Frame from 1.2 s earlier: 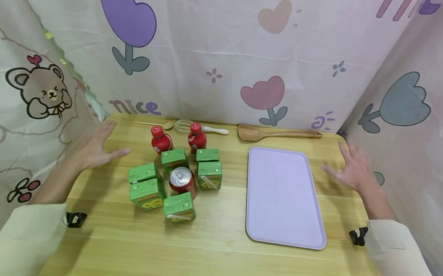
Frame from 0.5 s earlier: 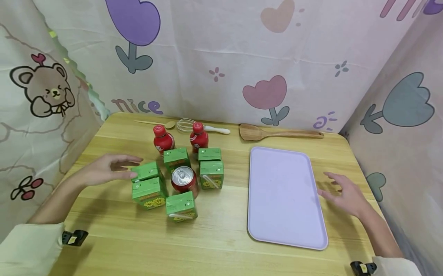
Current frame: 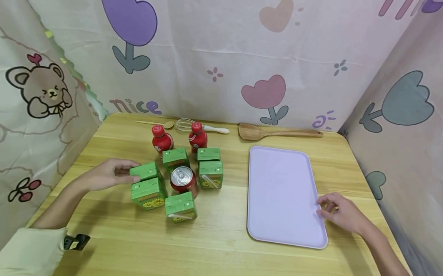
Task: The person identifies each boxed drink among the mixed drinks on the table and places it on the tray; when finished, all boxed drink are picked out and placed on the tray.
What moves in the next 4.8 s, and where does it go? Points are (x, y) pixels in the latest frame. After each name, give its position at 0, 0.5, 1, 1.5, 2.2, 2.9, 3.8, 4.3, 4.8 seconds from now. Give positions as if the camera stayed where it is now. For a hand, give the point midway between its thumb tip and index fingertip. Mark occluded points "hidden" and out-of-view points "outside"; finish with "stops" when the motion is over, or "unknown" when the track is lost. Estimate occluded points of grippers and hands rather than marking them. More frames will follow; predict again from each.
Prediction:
lavender plastic tray: (285, 195) (285, 196) (276, 192) (271, 192) stops
green drink carton: (145, 172) (145, 172) (145, 172) (145, 171) (142, 158) (152, 139) (231, 130) (261, 132) (281, 141)
left hand: (134, 176) (134, 174) (135, 174) (135, 171) (127, 152) (139, 130) (224, 122) (257, 124) (280, 133)
right hand: (316, 211) (313, 223) (306, 220) (301, 217) stops

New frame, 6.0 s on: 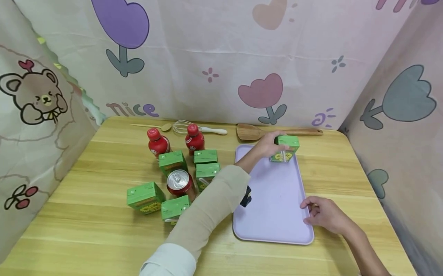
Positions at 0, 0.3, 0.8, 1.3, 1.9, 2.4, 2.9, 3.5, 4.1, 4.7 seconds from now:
left hand: (286, 140) (287, 139) (287, 140) (287, 134) (262, 132) (202, 121) (170, 137) (163, 159) (162, 162) (162, 162)

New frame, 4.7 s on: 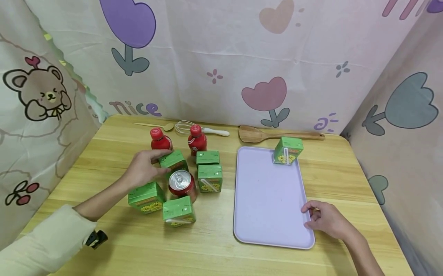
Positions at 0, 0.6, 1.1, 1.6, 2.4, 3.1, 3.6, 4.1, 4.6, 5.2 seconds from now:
green drink carton: (174, 162) (171, 162) (172, 158) (176, 152) (194, 141) (235, 135) (254, 138) (264, 142) (264, 145) (262, 148)
left hand: (164, 162) (161, 157) (163, 151) (169, 142) (186, 128) (231, 122) (252, 126) (263, 131) (263, 135) (261, 140)

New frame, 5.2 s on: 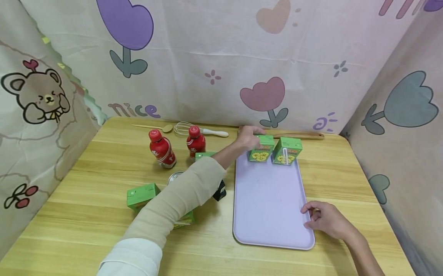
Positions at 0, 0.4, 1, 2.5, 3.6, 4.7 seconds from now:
green drink carton: (209, 180) (209, 180) (209, 180) (210, 181) (217, 179) (244, 174)
left hand: (260, 140) (260, 140) (247, 136) (206, 178) (215, 173) (246, 165)

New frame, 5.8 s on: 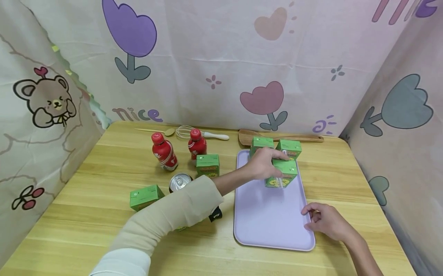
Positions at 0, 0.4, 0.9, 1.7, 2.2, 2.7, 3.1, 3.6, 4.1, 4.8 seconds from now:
left hand: (284, 169) (292, 169) (293, 168) (284, 166) (243, 163) (212, 159) (205, 163) (202, 163) (202, 163) (203, 159)

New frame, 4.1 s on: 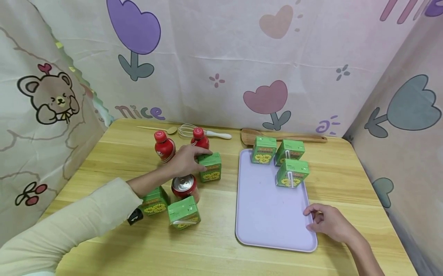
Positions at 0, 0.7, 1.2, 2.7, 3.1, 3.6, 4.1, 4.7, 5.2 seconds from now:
green drink carton: (210, 167) (212, 165) (221, 163) (261, 168) (265, 170) stops
left hand: (204, 162) (206, 158) (216, 156) (259, 161) (262, 163) (262, 165) (263, 165) (252, 164) (215, 166)

